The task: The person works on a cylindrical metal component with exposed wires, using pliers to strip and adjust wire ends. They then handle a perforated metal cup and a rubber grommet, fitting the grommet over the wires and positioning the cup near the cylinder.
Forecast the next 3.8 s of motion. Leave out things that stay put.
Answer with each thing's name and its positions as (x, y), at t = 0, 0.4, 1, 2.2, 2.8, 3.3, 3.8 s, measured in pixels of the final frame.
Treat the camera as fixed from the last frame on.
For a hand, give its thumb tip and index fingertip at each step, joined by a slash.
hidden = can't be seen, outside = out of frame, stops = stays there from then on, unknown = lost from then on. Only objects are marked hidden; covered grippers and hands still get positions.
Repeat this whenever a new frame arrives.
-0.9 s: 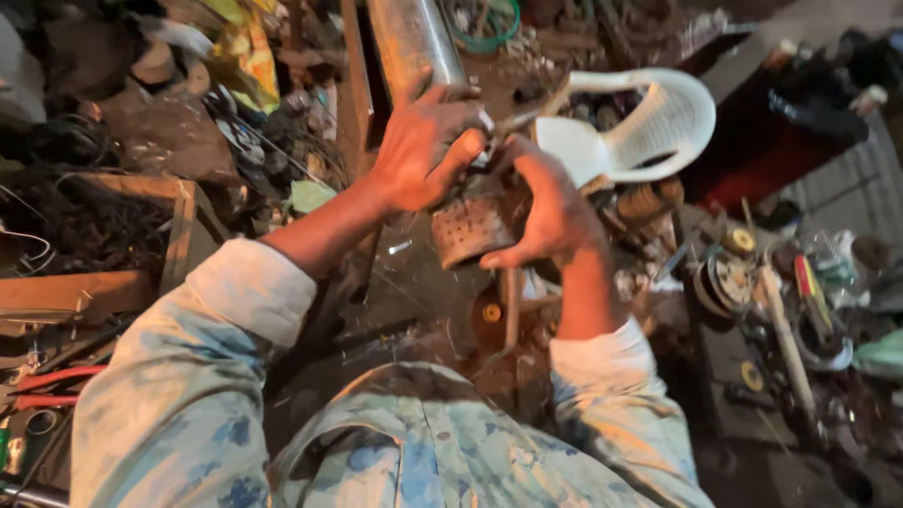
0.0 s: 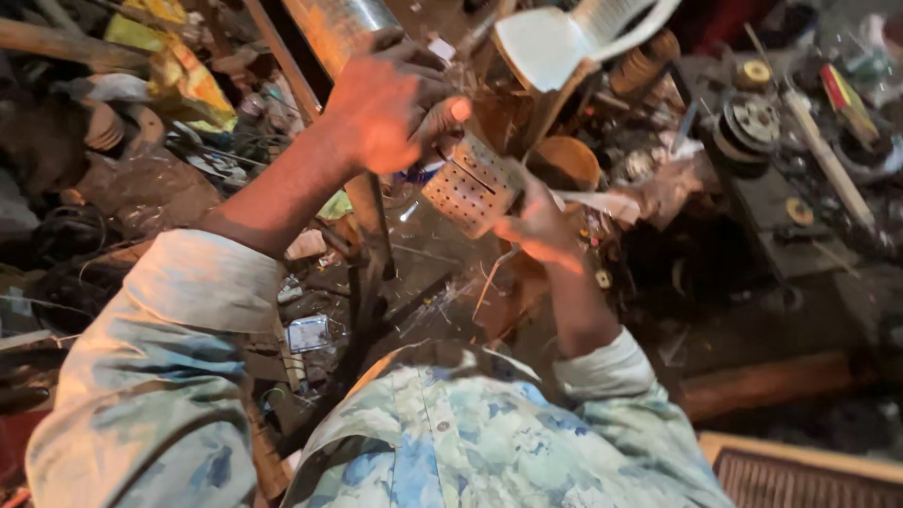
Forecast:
perforated metal cup: (473, 185) (514, 162) (498, 158) (497, 176) (478, 196) (471, 184) (476, 188)
left hand: (462, 116)/(452, 99) (470, 110)/(459, 104) (480, 95)/(460, 111) (519, 187)/(516, 103) (475, 110)/(439, 114) (497, 104)/(501, 81) (448, 127)/(464, 122)
right hand: (500, 223)/(486, 163) (529, 165)/(540, 135) (529, 163)/(528, 136) (508, 247)/(530, 206) (477, 250)/(468, 227) (460, 243)/(465, 196) (449, 239)/(460, 198)

